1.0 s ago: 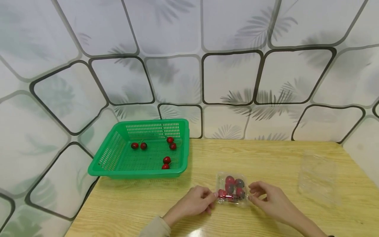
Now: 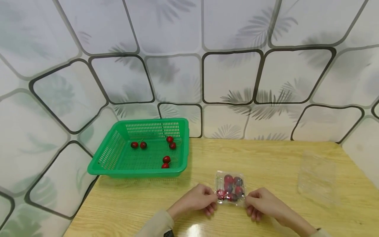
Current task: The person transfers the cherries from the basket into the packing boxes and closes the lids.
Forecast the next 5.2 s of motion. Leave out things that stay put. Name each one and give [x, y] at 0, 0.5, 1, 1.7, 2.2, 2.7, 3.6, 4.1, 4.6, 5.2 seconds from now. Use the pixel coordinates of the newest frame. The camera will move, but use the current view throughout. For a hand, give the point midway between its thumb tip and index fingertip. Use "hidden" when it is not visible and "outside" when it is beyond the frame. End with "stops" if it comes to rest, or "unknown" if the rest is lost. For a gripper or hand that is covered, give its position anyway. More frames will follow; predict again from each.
closed clear box of cherries: [230, 188] [231, 188] [231, 187] [230, 186] [238, 170] [248, 157] [254, 154] stops
open clear clamshell box: [317, 178] [317, 178] [317, 178] [317, 178] [317, 178] [317, 178] [317, 178] [317, 178] [295, 181] [271, 184]
left hand: [217, 202] [217, 203] [215, 199] [189, 179] [170, 172] [169, 172] [166, 162] [171, 163] [164, 166] [163, 155]
right hand: [245, 207] [245, 205] [248, 204] [235, 197] [241, 178] [249, 165] [314, 172] unknown

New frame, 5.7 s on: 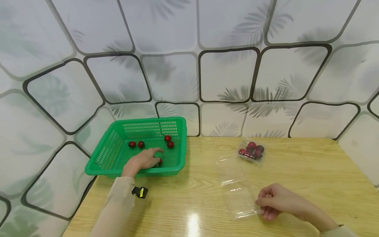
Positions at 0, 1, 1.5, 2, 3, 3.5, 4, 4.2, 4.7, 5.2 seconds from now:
open clear clamshell box: [236, 186] [223, 179] [223, 179] [223, 178] [223, 179] stops
pair of red cherries: [159, 163] [159, 155] [159, 158] [161, 154] [181, 161] [193, 169] [210, 185] [214, 190] [224, 195] [224, 195]
left hand: [161, 156] [160, 150] [158, 149] [158, 145] [172, 153] [185, 162] [204, 177] [209, 181] [217, 188] [216, 186]
right hand: [257, 204] [235, 203] [236, 203] [236, 203] stops

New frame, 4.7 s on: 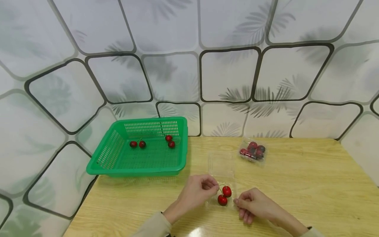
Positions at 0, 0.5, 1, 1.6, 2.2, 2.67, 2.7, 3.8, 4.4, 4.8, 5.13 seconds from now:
left hand: [218, 188] [217, 186] [217, 187] [216, 188] [215, 185] [200, 170] [199, 169] [174, 134] [172, 133] [175, 135] [174, 145]

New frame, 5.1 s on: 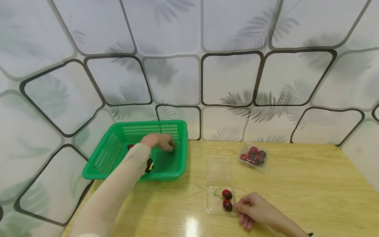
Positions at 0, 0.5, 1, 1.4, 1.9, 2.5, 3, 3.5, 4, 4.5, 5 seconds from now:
pair of red cherries: [171, 147] [166, 150] [162, 152] [160, 152] [159, 152] [165, 153] [175, 145] [179, 145] [195, 158] [207, 172] [213, 187]
left hand: [174, 149] [172, 154] [169, 155] [167, 148] [168, 145] [167, 145] [169, 141] [172, 145] [182, 159] [194, 173] [205, 184]

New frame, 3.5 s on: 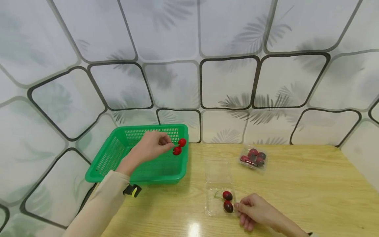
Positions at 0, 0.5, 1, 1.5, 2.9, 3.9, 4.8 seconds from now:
pair of red cherries: [179, 147] [194, 160] [207, 173] [213, 188] [221, 201] stops
left hand: [172, 147] [182, 161] [194, 174] [205, 185] [214, 204] [212, 204] [200, 175]

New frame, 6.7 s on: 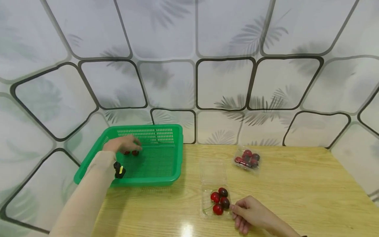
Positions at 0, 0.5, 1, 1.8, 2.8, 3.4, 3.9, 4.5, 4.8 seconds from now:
pair of red cherries: [131, 152] [132, 154] [128, 160] [133, 157] [144, 156] [143, 157] [153, 156] [169, 166] [181, 175]
left hand: [143, 147] [140, 154] [138, 161] [143, 152] [144, 149] [144, 146] [153, 146] [168, 156] [177, 163]

